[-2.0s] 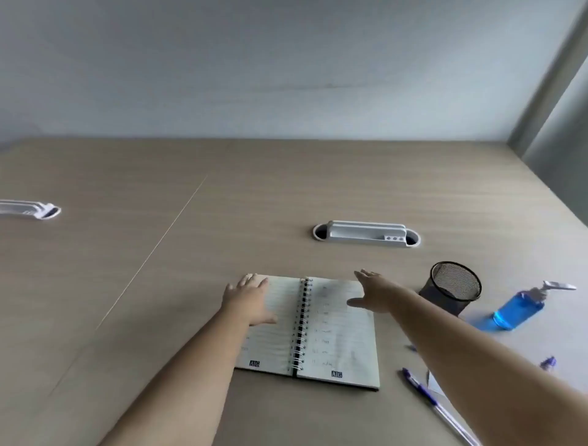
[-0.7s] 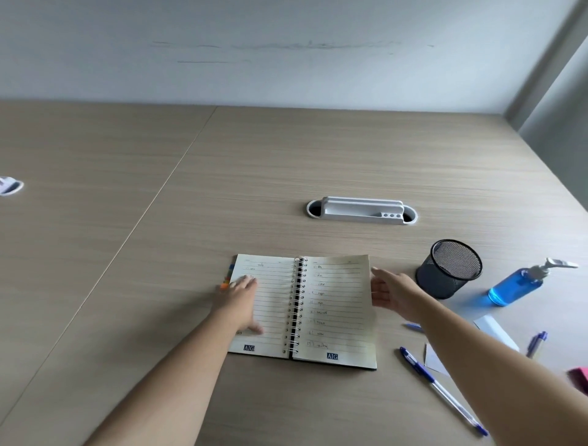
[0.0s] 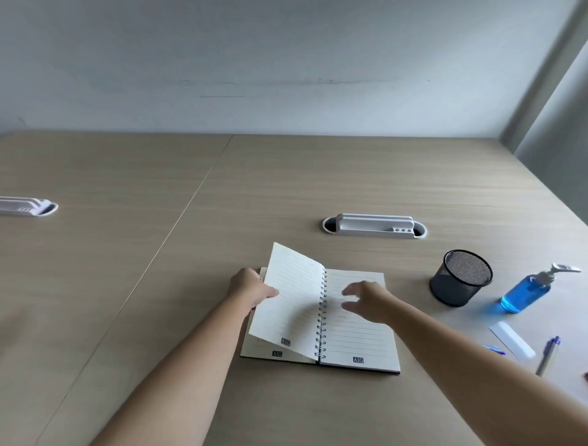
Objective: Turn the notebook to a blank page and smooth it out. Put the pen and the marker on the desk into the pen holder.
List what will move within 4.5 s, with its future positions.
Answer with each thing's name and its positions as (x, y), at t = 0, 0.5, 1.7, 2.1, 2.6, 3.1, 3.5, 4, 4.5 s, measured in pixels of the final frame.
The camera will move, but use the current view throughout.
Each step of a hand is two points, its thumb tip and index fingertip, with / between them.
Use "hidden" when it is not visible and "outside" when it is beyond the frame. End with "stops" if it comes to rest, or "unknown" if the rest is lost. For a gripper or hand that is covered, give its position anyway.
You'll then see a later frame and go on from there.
spiral notebook: (322, 315) (320, 316) (323, 304) (341, 265) stops
clear pen with blue cap: (462, 392) (462, 392) (462, 392) (462, 392) (462, 392) (461, 398) (458, 378) (472, 246) (452, 263)
slim blue pen: (492, 349) (492, 349) (492, 349) (492, 349) (492, 349) (510, 345) (522, 335) (566, 239) (491, 262)
left hand: (277, 295)/(260, 292) (267, 291)/(257, 265) (314, 337)/(296, 311) (329, 297)/(320, 262) (374, 315)/(373, 286) (434, 366)/(434, 353) (434, 362)/(435, 356) (485, 215)/(480, 215) (465, 248)/(457, 239)
right hand: (342, 303)/(346, 295) (363, 331)/(363, 294) (362, 350)/(363, 308) (379, 303)/(378, 266) (426, 310)/(420, 299) (489, 348)/(475, 341) (490, 333)/(482, 329) (519, 227)/(522, 239) (481, 260)/(477, 255)

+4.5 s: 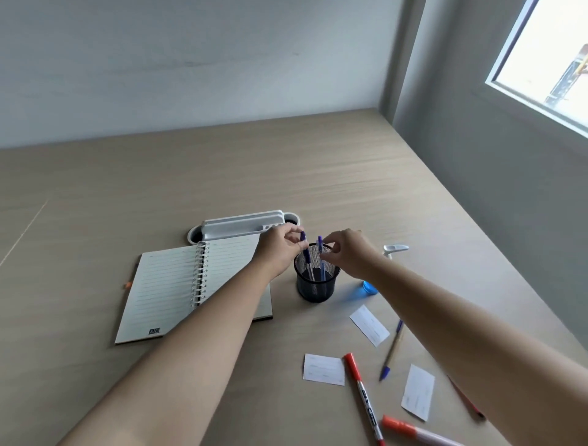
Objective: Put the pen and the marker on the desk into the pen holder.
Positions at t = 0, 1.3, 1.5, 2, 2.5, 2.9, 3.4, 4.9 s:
thin red-capped marker: (365, 400) (353, 354) (318, 272) (302, 255) (291, 236) (283, 222) stops
thick orange-capped marker: (424, 435) (413, 366) (380, 283) (325, 251) (318, 250) stops
tan pen with blue ends: (393, 348) (393, 348) (393, 348) (393, 348) (393, 348) (393, 348) (399, 343) (281, 226)
pink highlighter: (469, 403) (469, 403) (469, 403) (469, 403) (469, 403) (469, 403) (474, 375) (305, 220)
left hand: (308, 244)/(303, 234) (361, 336)/(351, 345) (321, 256)/(314, 268) (305, 250)/(297, 259) (308, 233)/(307, 231) (404, 330)/(395, 327) (398, 354)/(392, 356) (293, 247)/(284, 241)
right hand: (323, 254)/(323, 248) (409, 361)/(424, 362) (378, 276)/(410, 282) (322, 251)/(328, 251) (358, 240)/(356, 240) (454, 341)/(460, 343) (459, 373)/(471, 375) (330, 250)/(335, 242)

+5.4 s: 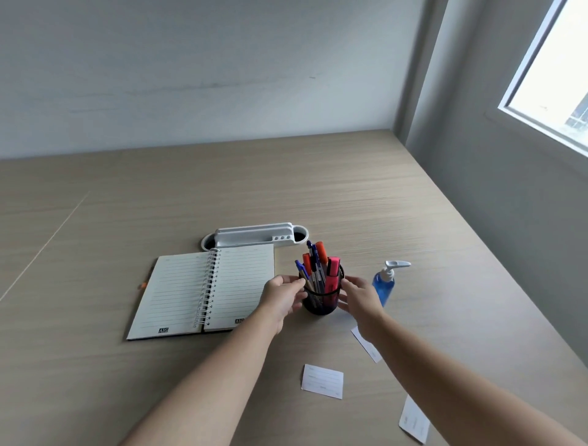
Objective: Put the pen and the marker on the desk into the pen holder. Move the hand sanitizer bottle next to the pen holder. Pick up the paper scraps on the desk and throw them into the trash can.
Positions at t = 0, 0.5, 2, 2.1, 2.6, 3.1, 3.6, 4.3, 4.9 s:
black mesh pen holder: (321, 290) (304, 254) (299, 247) stops
blue hand sanitizer pump bottle: (383, 286) (383, 286) (381, 290) (378, 287) (349, 244) stops
white paper scrap: (367, 344) (367, 344) (367, 344) (367, 344) (367, 344) (367, 344) (377, 343) (373, 340) (347, 327)
white paper scrap: (414, 420) (414, 420) (414, 420) (414, 420) (414, 420) (414, 420) (416, 413) (416, 409) (365, 336)
left hand: (303, 281)/(302, 281) (287, 249)/(285, 243) (394, 270)/(394, 267) (391, 264)/(391, 263) (357, 221)/(358, 219) (353, 232)/(349, 219) (384, 356)/(355, 324) (374, 343)/(365, 339) (359, 341)/(358, 333)
right hand: (340, 281)/(337, 279) (317, 247)/(314, 245) (381, 298)/(383, 282) (378, 295)/(380, 278) (350, 247)/(352, 236) (368, 259)/(372, 248) (413, 415)/(422, 367) (422, 404)/(430, 385) (371, 318)/(375, 325)

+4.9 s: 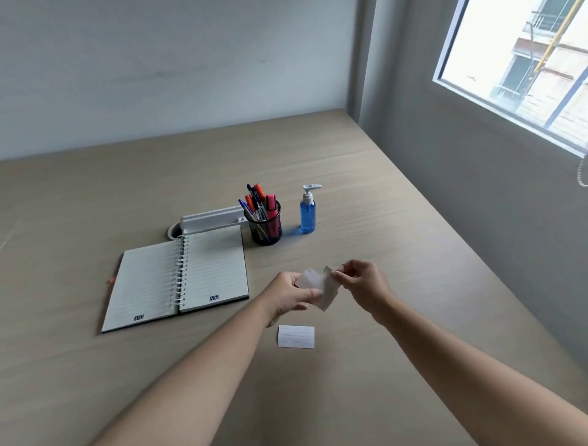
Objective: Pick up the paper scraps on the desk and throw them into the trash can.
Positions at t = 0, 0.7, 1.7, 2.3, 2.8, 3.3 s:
white paper scrap: (311, 282) (233, 301) (252, 314) outside outside outside
white paper scrap: (327, 289) (246, 304) (260, 320) outside outside outside
white paper scrap: (296, 337) (296, 338) (334, 323) outside outside outside
left hand: (322, 292)/(321, 287) (239, 310)/(236, 304) (253, 321)/(253, 319) outside outside outside
right hand: (331, 272)/(334, 277) (310, 337)/(272, 325) (331, 331)/(331, 336) outside outside outside

